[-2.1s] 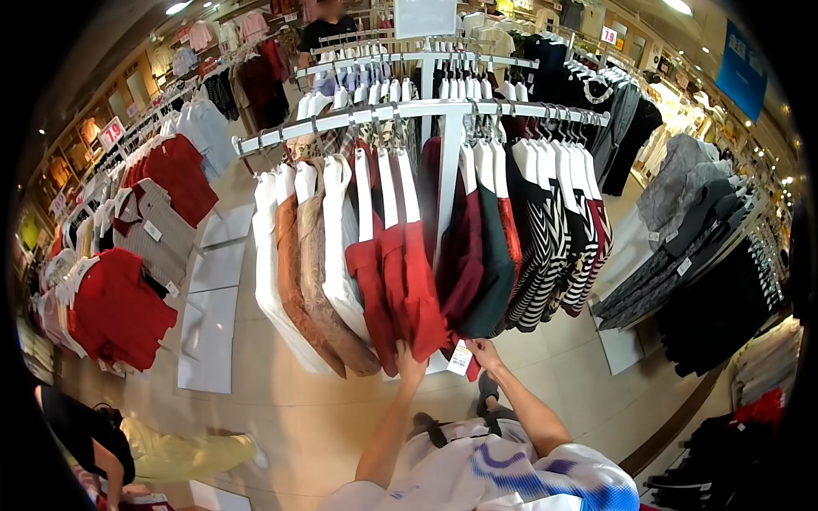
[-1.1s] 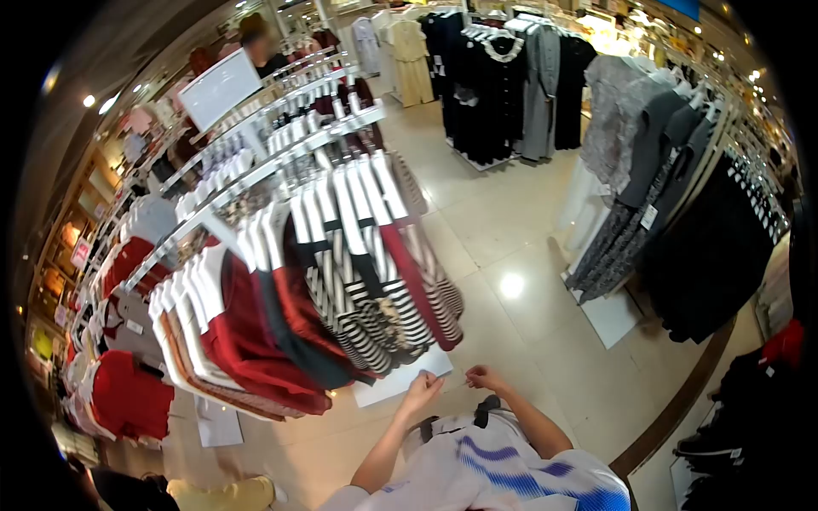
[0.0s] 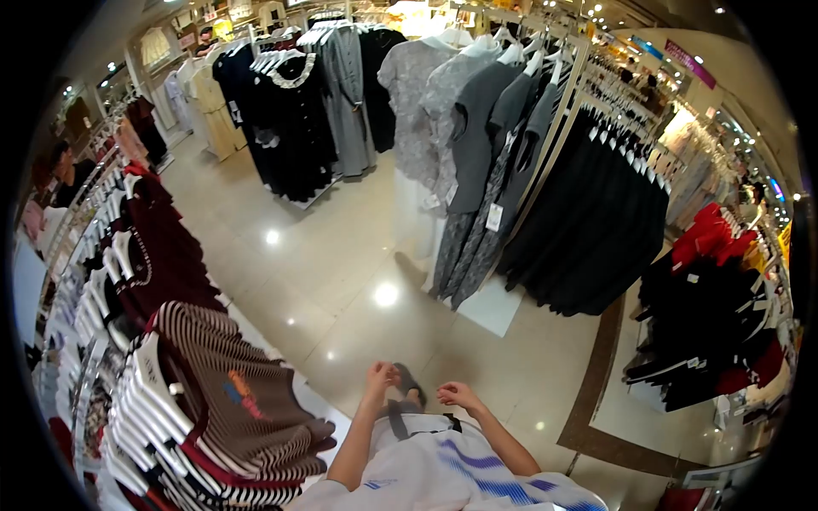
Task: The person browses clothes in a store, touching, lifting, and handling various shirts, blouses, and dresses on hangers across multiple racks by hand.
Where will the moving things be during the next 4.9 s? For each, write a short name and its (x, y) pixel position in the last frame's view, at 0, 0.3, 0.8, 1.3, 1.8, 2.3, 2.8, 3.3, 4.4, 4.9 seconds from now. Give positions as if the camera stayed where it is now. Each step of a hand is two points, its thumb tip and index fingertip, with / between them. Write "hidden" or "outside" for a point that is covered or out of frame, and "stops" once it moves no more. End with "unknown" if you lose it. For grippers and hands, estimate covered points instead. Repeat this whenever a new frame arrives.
left hand: (390, 364)/(393, 366) (388, 295)/(390, 299) (363, 291)/(364, 296) (341, 277)/(343, 281) (327, 222)/(329, 227) (348, 183)/(347, 190) (339, 159)/(339, 164) (309, 145)/(309, 149) (290, 102)/(280, 108) (294, 122)/(288, 127)
right hand: (442, 388)/(440, 388) (440, 332)/(439, 334) (427, 275)/(426, 277) (418, 208)/(421, 206) (393, 161)/(394, 163) (396, 141)/(394, 143) (358, 143)/(357, 147) (319, 136)/(319, 141) (314, 87)/(316, 84) (325, 109)/(328, 111)

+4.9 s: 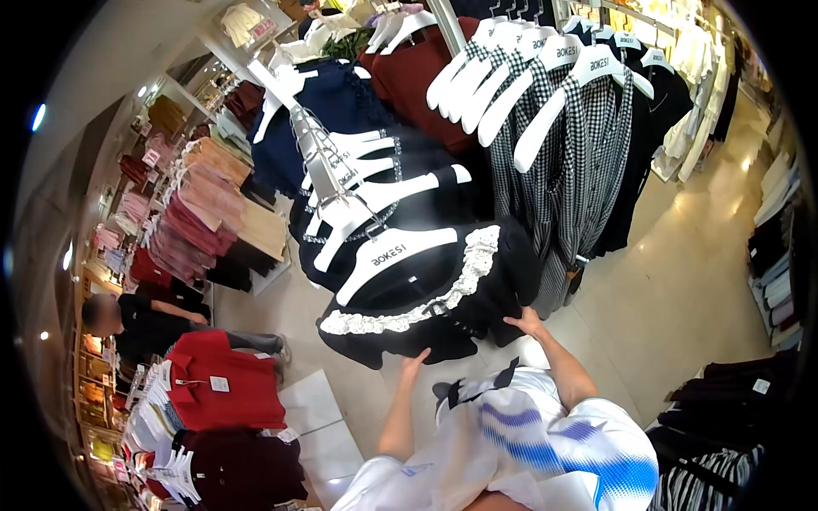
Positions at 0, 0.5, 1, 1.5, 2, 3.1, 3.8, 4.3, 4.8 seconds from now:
black dress with white lace collar: (435, 307) (444, 305) (454, 311) (446, 300) (448, 309) (450, 311) (449, 301) (471, 302) (493, 264)
left hand: (430, 350)/(420, 340) (417, 350)/(419, 346) (410, 339)/(403, 333) (425, 349)/(409, 343) (417, 362)/(407, 355) (374, 360)/(379, 356) (362, 355)/(368, 353) (425, 361)/(425, 366) (412, 421)/(416, 425)
right hand: (506, 319)/(514, 305) (511, 307)/(514, 302) (496, 299)/(495, 288) (499, 300)/(502, 281) (531, 320)/(534, 312) (535, 272)/(531, 277) (552, 254)/(543, 264) (524, 301)/(534, 300) (539, 318)/(540, 308)

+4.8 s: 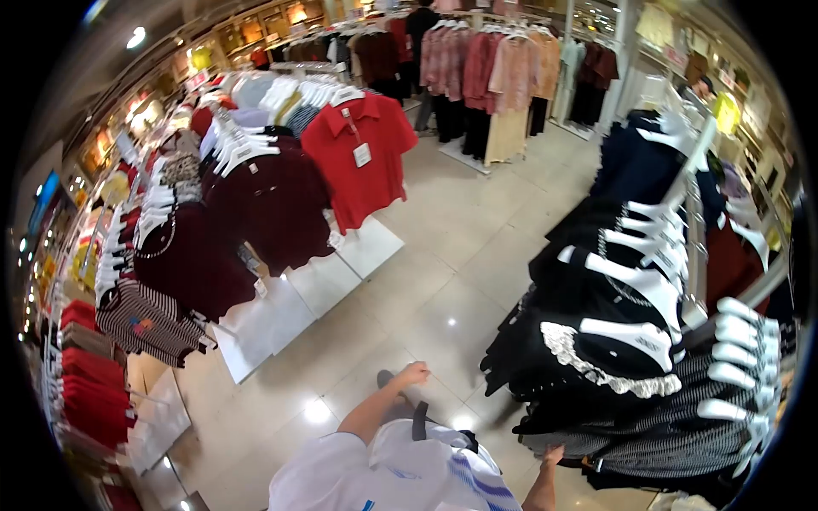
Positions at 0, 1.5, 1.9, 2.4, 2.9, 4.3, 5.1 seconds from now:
left hand: (429, 372)/(424, 376) (320, 353)/(322, 357) (326, 271)/(328, 275) (355, 185)/(347, 189) (352, 180)/(340, 183) (353, 175)/(354, 179) (404, 153)/(383, 153)
right hand: (548, 443)/(555, 440) (311, 182)/(317, 178) (370, 167)/(370, 162) (398, 156)/(402, 157) (401, 155)/(402, 156) (418, 143)/(414, 153) (395, 140)/(389, 149)

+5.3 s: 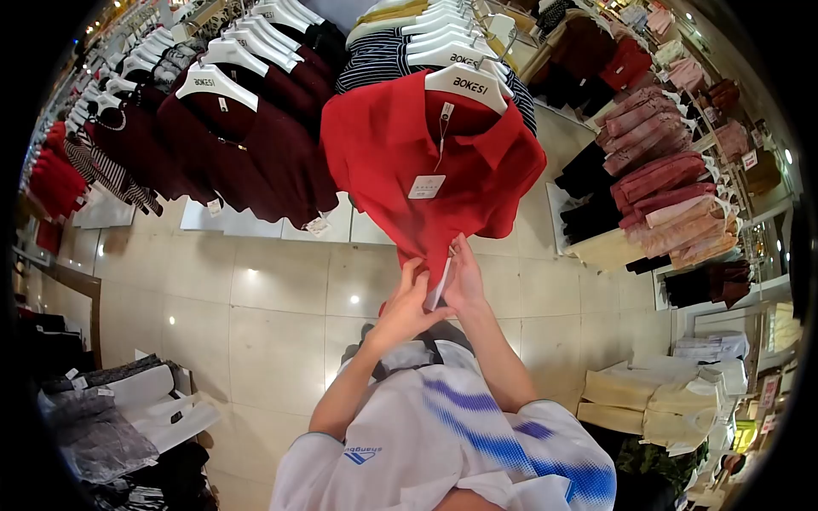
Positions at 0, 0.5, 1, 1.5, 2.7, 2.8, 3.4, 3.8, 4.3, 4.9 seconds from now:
red collared short-sleeve shirt: (428, 185) (438, 185) (449, 176) (441, 173) (453, 165) (452, 161) (465, 168) (451, 159) (454, 155) (482, 150)
left hand: (449, 306)/(428, 271) (423, 276)/(431, 270) (443, 279)/(445, 271) (420, 283)/(422, 275) (440, 253)/(430, 248) (468, 244)/(456, 240) (480, 248)/(466, 249) (475, 243)/(461, 246) (467, 233)/(457, 235) (461, 222)/(453, 228)
right hand: (463, 234)/(449, 236) (435, 256)/(430, 250) (446, 251)/(445, 247) (497, 223)/(499, 217) (471, 253)/(473, 253) (466, 261)/(468, 259) (538, 191)/(554, 172) (509, 213)/(511, 205) (496, 232)/(494, 235) (509, 236)/(508, 241)

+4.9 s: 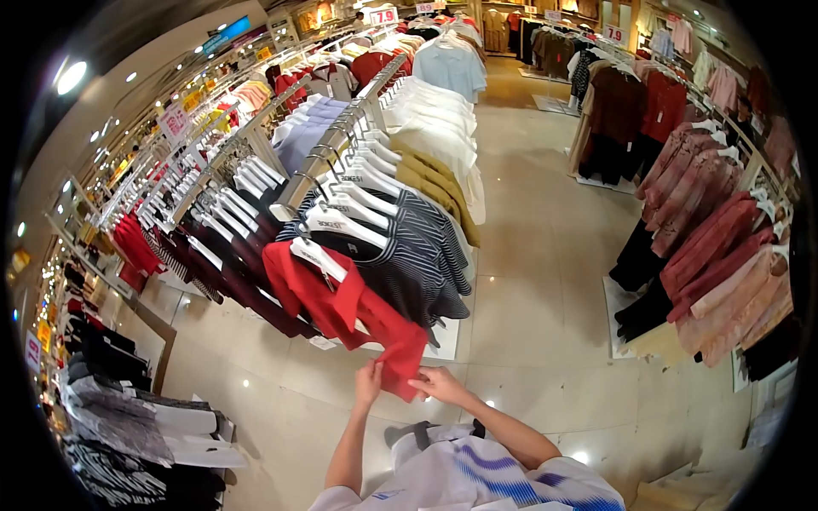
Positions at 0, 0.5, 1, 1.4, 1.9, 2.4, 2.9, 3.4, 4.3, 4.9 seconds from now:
red collared short-sleeve shirt: (351, 307) (431, 314) stops
white blouse: (428, 160) (428, 160) (428, 160) (428, 160) (428, 160) (422, 151) (425, 145) (429, 139) stops
white blouse: hidden hidden hidden hidden (444, 100) (444, 100) (444, 100) (445, 110) (423, 126) (421, 137)
left hand: (383, 361)/(379, 365) (468, 398)/(446, 400) (537, 283)/(525, 287) (505, 236)/(499, 244) (500, 219)/(495, 227) (472, 144)/(464, 147) (463, 137)/(468, 145) (498, 162)/(496, 168) (466, 166)/(459, 166) (473, 145)/(470, 149)
right hand: (415, 380)/(422, 383) (501, 357)/(503, 370) (549, 289)/(548, 303) (508, 200)/(507, 191) (467, 168)/(463, 167) (503, 133)/(496, 134) (485, 114)/(481, 108) (467, 116)/(464, 117) (472, 123)/(464, 122) (469, 150)/(462, 152)

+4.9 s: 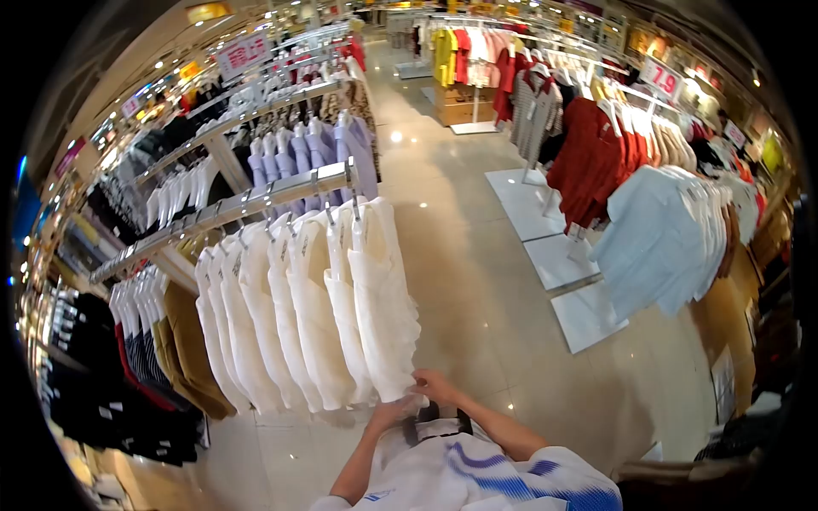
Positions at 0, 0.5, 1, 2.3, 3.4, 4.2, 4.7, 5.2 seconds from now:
white blouse: (387, 304) (385, 318) (406, 335) (415, 335) (370, 327) (369, 330) (385, 291) (377, 291)
left hand: (410, 395)/(407, 392) (405, 408)/(388, 410) (459, 404)/(451, 398) (449, 400)/(458, 387) (399, 405)/(400, 406) (401, 419)/(403, 422) (446, 357)/(447, 365) (425, 227)/(421, 234)
right hand: (411, 389)/(411, 377) (449, 374)/(445, 371) (480, 391)/(470, 386) (487, 378)/(483, 381) (414, 299)/(404, 291) (416, 290)/(416, 283) (430, 274)/(418, 271) (451, 211)/(445, 210)

